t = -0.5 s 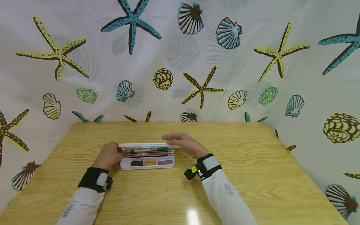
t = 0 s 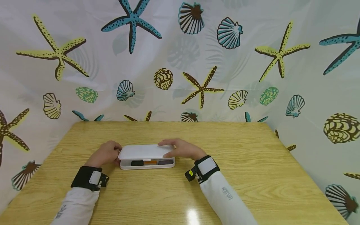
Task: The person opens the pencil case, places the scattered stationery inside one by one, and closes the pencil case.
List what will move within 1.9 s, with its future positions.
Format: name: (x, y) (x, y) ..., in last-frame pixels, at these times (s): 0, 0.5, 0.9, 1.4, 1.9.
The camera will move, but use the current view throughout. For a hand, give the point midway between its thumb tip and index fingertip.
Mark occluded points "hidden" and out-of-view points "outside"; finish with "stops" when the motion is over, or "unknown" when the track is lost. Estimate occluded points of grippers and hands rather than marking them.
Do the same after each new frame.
left hand: (125, 150) (144, 150) (147, 154) stops

